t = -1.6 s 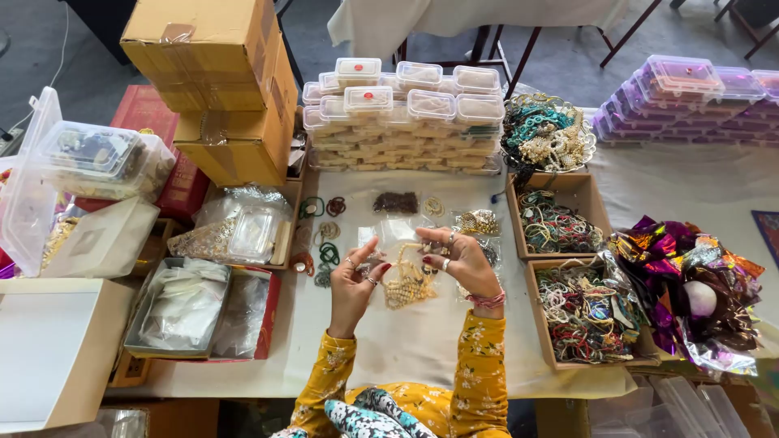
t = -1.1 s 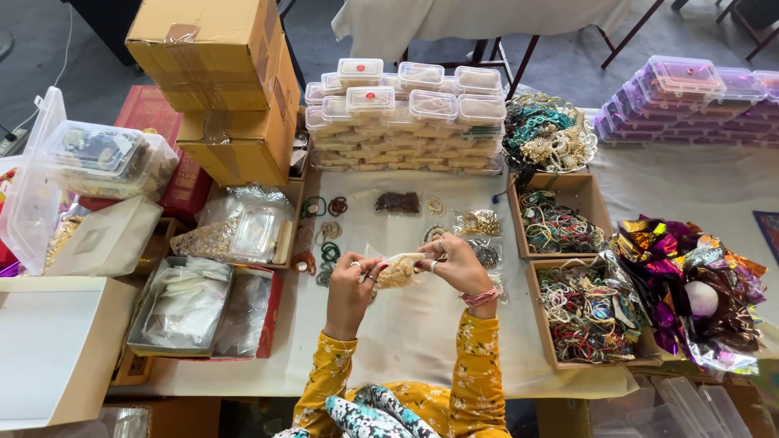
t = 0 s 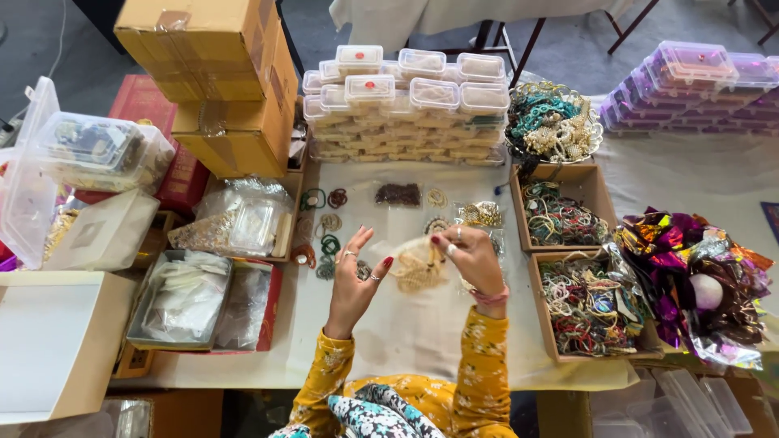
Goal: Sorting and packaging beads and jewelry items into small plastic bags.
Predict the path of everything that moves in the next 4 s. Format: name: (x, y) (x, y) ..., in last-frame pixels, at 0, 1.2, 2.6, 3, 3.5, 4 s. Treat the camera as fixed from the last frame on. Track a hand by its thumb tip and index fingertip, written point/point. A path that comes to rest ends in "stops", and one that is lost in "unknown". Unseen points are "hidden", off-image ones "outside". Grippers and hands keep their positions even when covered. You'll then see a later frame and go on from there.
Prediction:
clear bag of cream bead strands: (416, 265) (416, 282) (406, 282) (402, 283) (405, 284) (411, 282)
left hand: (390, 262)/(369, 230) (413, 281)/(406, 272) (376, 256)/(387, 267) (372, 257)/(383, 268) (375, 258)/(388, 268) (376, 262)/(387, 278)
right hand: (436, 239)/(433, 243) (425, 266)/(419, 262) (433, 256)/(427, 255) (425, 265)/(421, 267) (428, 265)/(423, 266) (439, 258)/(433, 267)

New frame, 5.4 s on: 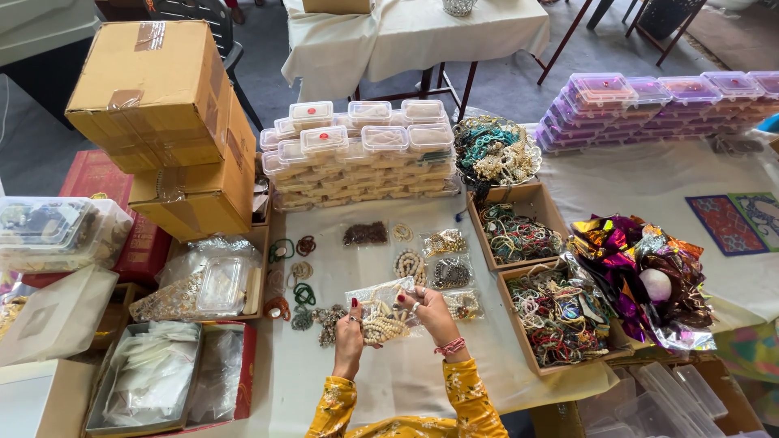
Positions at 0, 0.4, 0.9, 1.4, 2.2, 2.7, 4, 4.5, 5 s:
clear bag of cream bead strands: (382, 315) (382, 315) (386, 306) (390, 312) (387, 314) (378, 300) (363, 258) (365, 250) (365, 262)
left hand: (355, 302)/(376, 316) (355, 302)/(377, 316) (372, 308)/(381, 316) (367, 311)/(372, 310) (357, 349)/(366, 363) (358, 353)/(367, 365) (357, 350)/(365, 363) (357, 347)/(364, 359) (357, 354)/(365, 359)
right hand: (401, 295)/(399, 297) (404, 296)/(399, 297) (404, 299)/(400, 294) (407, 300)/(402, 301) (402, 306)/(414, 286) (376, 323)/(368, 298) (360, 277)/(354, 254) (361, 267)/(357, 244) (363, 284)/(356, 260)

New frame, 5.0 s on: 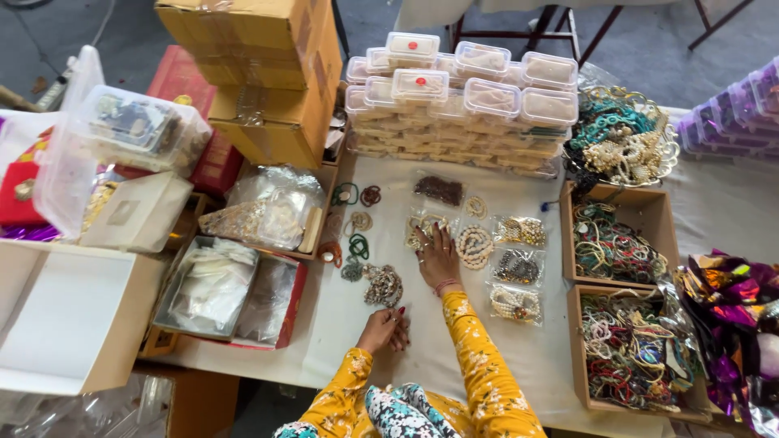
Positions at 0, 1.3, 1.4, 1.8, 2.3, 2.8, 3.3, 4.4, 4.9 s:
small clear plastic bag: hidden hidden hidden (295, 195) (280, 199) (379, 283) (399, 300) (400, 307) (398, 294)
left hand: (396, 317)/(403, 325) (325, 193)/(325, 183) (329, 190)/(329, 179) (327, 188)/(316, 186) (291, 197)/(288, 194) (396, 285)/(396, 280) (421, 314)/(413, 306) (413, 316)/(404, 320) (416, 320)/(414, 316)
right hand: (419, 253)/(418, 227) (441, 295)/(448, 296) (441, 296)/(448, 296) (442, 296)/(449, 297) (442, 296)/(449, 296) (416, 309)/(421, 285) (430, 311)/(424, 305) (435, 313)/(442, 307) (418, 326)/(408, 307)

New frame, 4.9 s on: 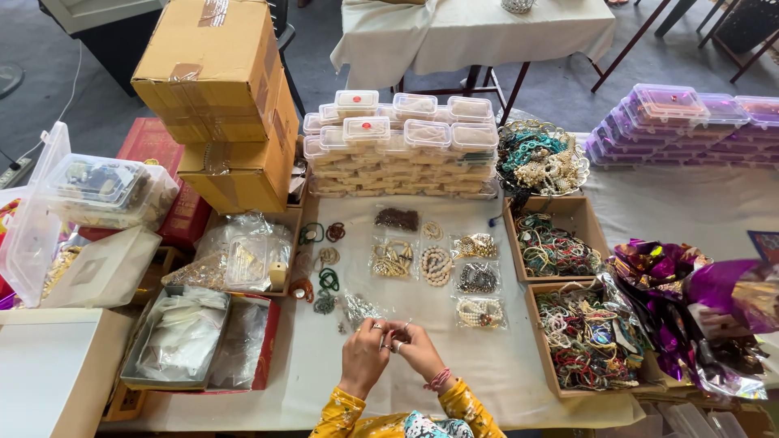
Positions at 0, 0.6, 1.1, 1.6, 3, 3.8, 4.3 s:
bunch of mottled brown and white beads: (354, 311) (354, 311) (354, 311) (354, 311) (348, 303) (436, 299) (420, 310)
small clear plastic bag: (369, 313) (377, 315) (402, 324) (399, 327) (322, 330) (368, 333) (391, 343)
left hand: (389, 332)/(386, 330) (403, 339)/(399, 335) (417, 356)/(410, 352) (401, 390)/(405, 321) (344, 344)/(291, 308) (396, 348)/(351, 301) (416, 359)/(372, 311)
right hand: (392, 343)/(381, 326) (403, 322)/(382, 313) (409, 316)/(379, 314) (406, 331)/(379, 330) (345, 324)/(344, 292) (450, 293)/(438, 282) (423, 311)/(417, 300)

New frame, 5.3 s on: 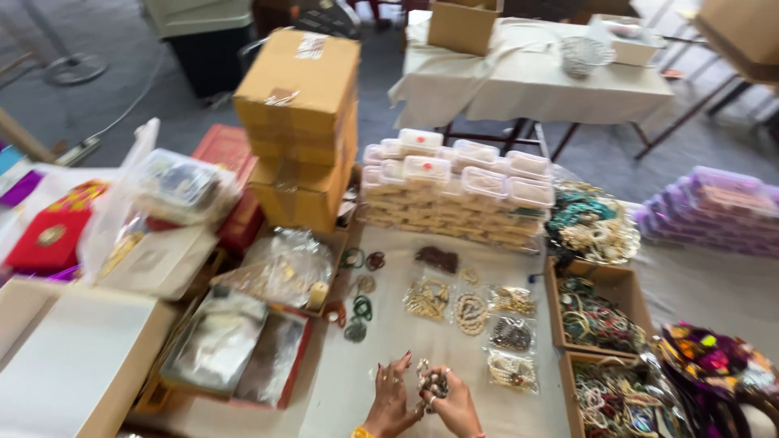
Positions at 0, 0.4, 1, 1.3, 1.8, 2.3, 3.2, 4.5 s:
bunch of mottled brown and white beads: (432, 382) (439, 383) (426, 384) (430, 385) (446, 371) (448, 374) (442, 380) (448, 391)
small clear plastic bag: (404, 392) (403, 387) (401, 380) (400, 379) (412, 365) (413, 370) (409, 369) (404, 374)
left hand: (424, 406)/(407, 357) (419, 398)/(399, 369) (414, 382)/(409, 370) (410, 375)/(413, 369) (427, 360)/(434, 356) (433, 379)/(431, 365) (425, 373)/(427, 364) (430, 378)/(432, 362)
right hand: (422, 391)/(424, 378) (430, 386)/(434, 374) (434, 383)/(433, 371) (446, 380)/(440, 369) (462, 362)/(454, 350) (459, 362)/(451, 353) (455, 364)/(449, 357) (439, 378)/(434, 364)

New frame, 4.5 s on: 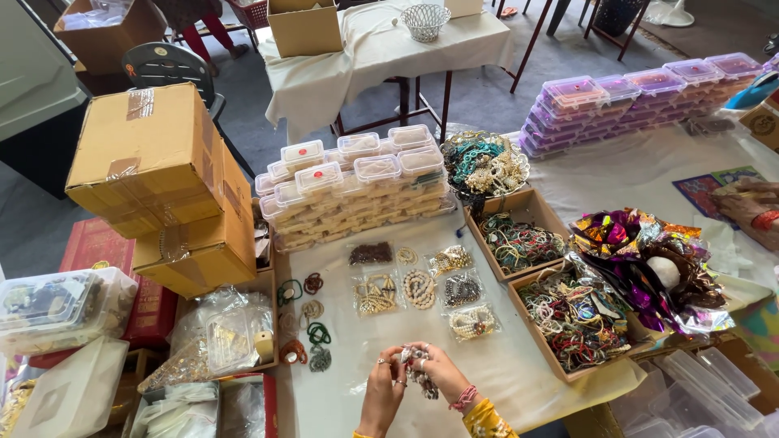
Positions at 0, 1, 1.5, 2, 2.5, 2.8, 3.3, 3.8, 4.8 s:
bunch of mottled brown and white beads: (419, 369) (407, 366) (400, 356) (392, 359) (390, 365) (394, 340) (376, 348) (382, 349) (391, 364)
small clear plastic bag: (376, 374) (382, 357) (383, 361) (378, 364) (355, 382) (380, 352) (376, 355) (383, 351) (400, 358)
left hand: (401, 365)/(398, 349) (399, 370)/(396, 349) (397, 367)/(390, 343) (381, 359)/(374, 340) (390, 361)/(386, 343) (378, 353)/(346, 343) (358, 363)/(376, 343) (366, 359)/(380, 340) (367, 355)/(382, 333)
right hand: (411, 361)/(403, 350) (412, 367)/(402, 353) (409, 363)/(399, 344) (399, 371)/(390, 347) (394, 379)/(389, 362) (412, 348)/(400, 339) (403, 352)/(404, 329) (402, 355)/(406, 344) (403, 381)/(406, 371)

